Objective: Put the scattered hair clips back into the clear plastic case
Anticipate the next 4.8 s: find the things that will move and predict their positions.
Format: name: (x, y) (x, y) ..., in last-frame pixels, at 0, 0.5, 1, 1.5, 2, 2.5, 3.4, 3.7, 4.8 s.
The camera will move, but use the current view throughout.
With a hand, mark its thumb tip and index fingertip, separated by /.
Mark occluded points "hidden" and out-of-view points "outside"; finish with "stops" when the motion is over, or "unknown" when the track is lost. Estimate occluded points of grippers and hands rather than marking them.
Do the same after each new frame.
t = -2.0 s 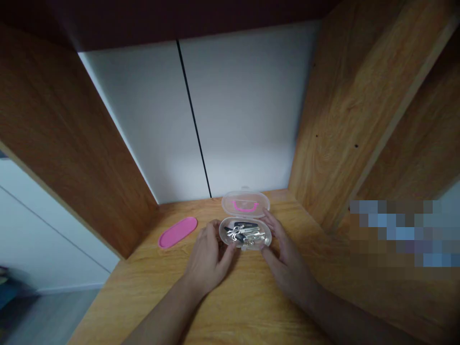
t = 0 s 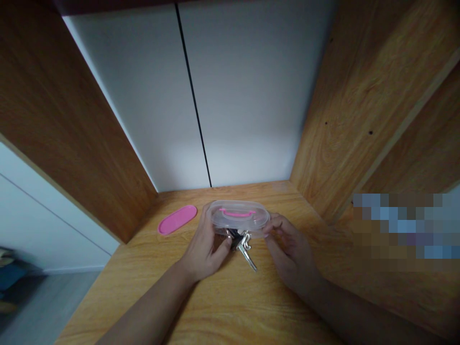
clear plastic case with pink handle: (239, 218) (232, 215) (243, 210) (248, 206) (255, 207) (241, 214) (237, 214) (236, 214) (233, 214)
left hand: (231, 239)/(228, 208) (220, 228)/(215, 203) (224, 226)/(225, 200) (231, 228)/(233, 209) (214, 214)/(216, 208) (214, 214)/(218, 210) (215, 221)/(218, 227) (228, 230)/(226, 228) (215, 217)/(219, 225)
right hand: (266, 231)/(266, 236) (262, 241)/(256, 238) (265, 236)/(263, 212) (260, 226)/(254, 214) (258, 224)/(257, 219) (253, 231)/(249, 225) (256, 230)/(246, 216) (256, 232)/(247, 213) (257, 236)/(246, 213)

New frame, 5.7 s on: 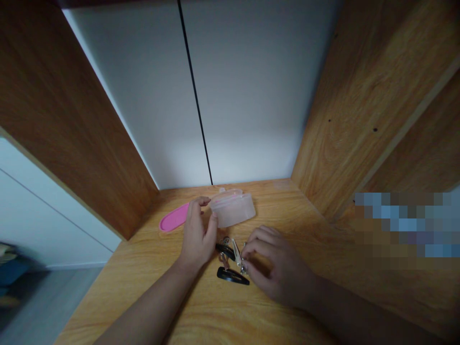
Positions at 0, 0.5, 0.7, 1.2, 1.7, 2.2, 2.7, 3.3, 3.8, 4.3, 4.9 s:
black snap hair clip: (233, 276) (233, 276) (231, 279) (229, 282) (229, 281) (230, 280) (233, 291) stops
black snap hair clip: (226, 251) (224, 249) (225, 256) (230, 266) (231, 265) (232, 265) (228, 272) stops
pale gold metal hair clip: (236, 251) (232, 245) (231, 243) (235, 248) (239, 253) (236, 254) (237, 254) (238, 237) (221, 218) (225, 215) (243, 228)
pale gold metal hair clip: hidden hidden hidden hidden hidden hidden hidden (266, 280) hidden hidden (248, 257)
long silver alligator hair clip: (244, 268) (245, 271) (246, 271) (249, 273) (252, 274) (250, 266) (252, 268) (255, 271) (248, 265) (250, 271) (250, 271)
small rose-gold hair clip: (224, 261) (224, 261) (224, 266) (225, 271) (220, 283) stops
left hand: (212, 213)/(211, 202) (210, 211)/(210, 203) (206, 210)/(207, 203) (204, 211)/(208, 207) (203, 215)/(208, 210) (227, 242)/(229, 247) (223, 242)/(229, 247) (231, 236)/(226, 249) (213, 221)/(215, 235) (221, 222)/(225, 225) (237, 233)/(240, 230)
right hand: (248, 261)/(246, 262) (242, 294)/(221, 259) (243, 290)/(223, 271) (243, 285)/(222, 257) (243, 280)/(231, 245) (245, 274)/(235, 259) (246, 256)/(234, 255) (253, 241)/(244, 239) (244, 271)/(246, 263) (250, 271)/(263, 280) (249, 243)/(260, 255)

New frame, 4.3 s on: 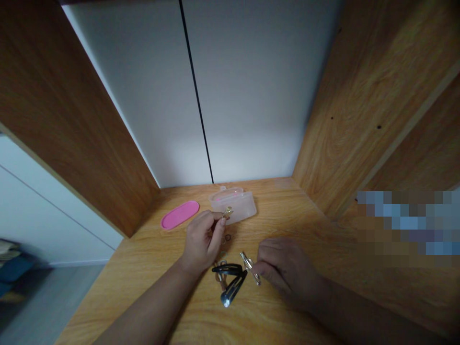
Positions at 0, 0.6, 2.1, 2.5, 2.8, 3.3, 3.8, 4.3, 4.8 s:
pale gold metal hair clip: (226, 213) (244, 226) (239, 219) (245, 215) (244, 217) (240, 212) (238, 211) (249, 231) (253, 234)
pale gold metal hair clip: hidden (249, 254) (254, 230) (262, 234) (266, 224) (264, 216) (259, 217) (267, 219) (279, 237)
left hand: (222, 220)/(226, 223) (239, 231)/(241, 228) (234, 227)/(237, 222) (235, 233)/(246, 220) (236, 236)/(249, 233) (236, 234)/(248, 224) (234, 233)/(243, 228) (234, 231)/(242, 224) (238, 238)/(248, 227)
right hand: (251, 269)/(264, 278) (251, 241)/(262, 253) (258, 233)/(254, 222) (255, 234)/(252, 233) (263, 224)/(262, 205) (262, 230)/(254, 218) (260, 230)/(269, 233) (259, 232)/(258, 226) (256, 237)/(260, 243)

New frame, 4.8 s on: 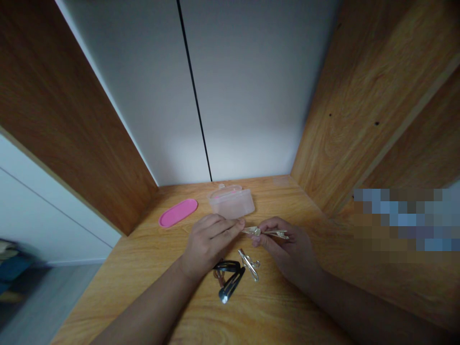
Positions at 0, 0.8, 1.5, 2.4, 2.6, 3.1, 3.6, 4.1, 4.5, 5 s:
pale gold metal hair clip: (251, 231) (248, 227) (245, 229) (242, 223) (242, 222) (244, 224) (247, 232) (253, 241) (242, 221) (225, 203)
pale gold metal hair clip: (277, 234) (278, 227) (278, 222) (253, 221) (255, 219) (254, 225) (254, 239) (258, 233) (244, 223) (225, 205)
left hand: (236, 235)/(245, 224) (249, 251)/(257, 241) (238, 237)/(246, 236) (245, 244)/(249, 233) (244, 242)/(250, 231) (232, 228)/(237, 230) (237, 234)/(245, 227) (244, 243)/(252, 235) (228, 225)/(240, 214) (218, 212)/(226, 200)
right hand: (254, 234)/(257, 239) (256, 229)/(252, 234) (256, 224)/(254, 240) (250, 232)/(253, 251) (251, 229)/(256, 250) (253, 230)/(250, 238) (250, 238)/(247, 246) (256, 234)/(251, 241) (258, 230)/(244, 228) (255, 235)/(252, 201)

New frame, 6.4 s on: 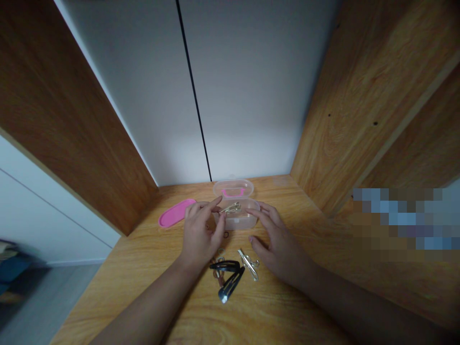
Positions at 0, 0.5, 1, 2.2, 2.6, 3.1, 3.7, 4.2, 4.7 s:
black snap hair clip: (231, 285) (231, 285) (231, 285) (231, 285) (231, 285) (231, 284) (230, 283) (231, 264) (242, 231)
black snap hair clip: (225, 265) (225, 265) (225, 265) (225, 265) (225, 265) (225, 266) (222, 275) (222, 265) (237, 231)
left hand: (222, 214)/(223, 199) (226, 215)/(229, 212) (225, 216)/(231, 213) (229, 218)/(227, 219) (224, 216)/(226, 214) (204, 206)/(213, 211) (219, 225)/(224, 241) (220, 229)/(225, 245) (228, 231)/(230, 241)
right hand: (255, 236)/(245, 212) (256, 236)/(246, 212) (255, 236)/(246, 211) (256, 249)/(239, 250) (237, 290)/(222, 254) (237, 289)/(223, 261) (241, 280)/(234, 273) (242, 260)/(242, 265) (256, 230)/(252, 233)

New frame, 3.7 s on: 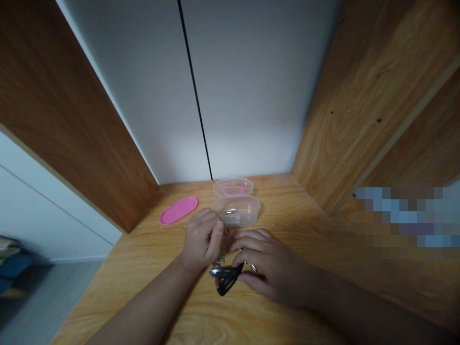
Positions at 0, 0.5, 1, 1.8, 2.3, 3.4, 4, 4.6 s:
black snap hair clip: (231, 280) (232, 261) (244, 229) (250, 222) (250, 213) (248, 216) (252, 217) (251, 222)
black snap hair clip: (224, 272) (224, 262) (238, 229) (241, 221) (240, 219) (237, 207) (241, 222) (241, 225)
left hand: (220, 222)/(225, 238) (221, 227)/(226, 242) (229, 229)/(231, 239) (240, 231)/(247, 227) (232, 224)/(237, 222) (232, 221)/(235, 215) (233, 225)/(237, 226) (233, 223)/(232, 220)
right hand: (242, 277)/(235, 271) (244, 257)/(243, 263) (257, 228)/(253, 231) (265, 225)/(257, 223) (260, 224)/(257, 222) (253, 229)/(250, 227) (253, 227)/(254, 230) (252, 226)/(252, 222)

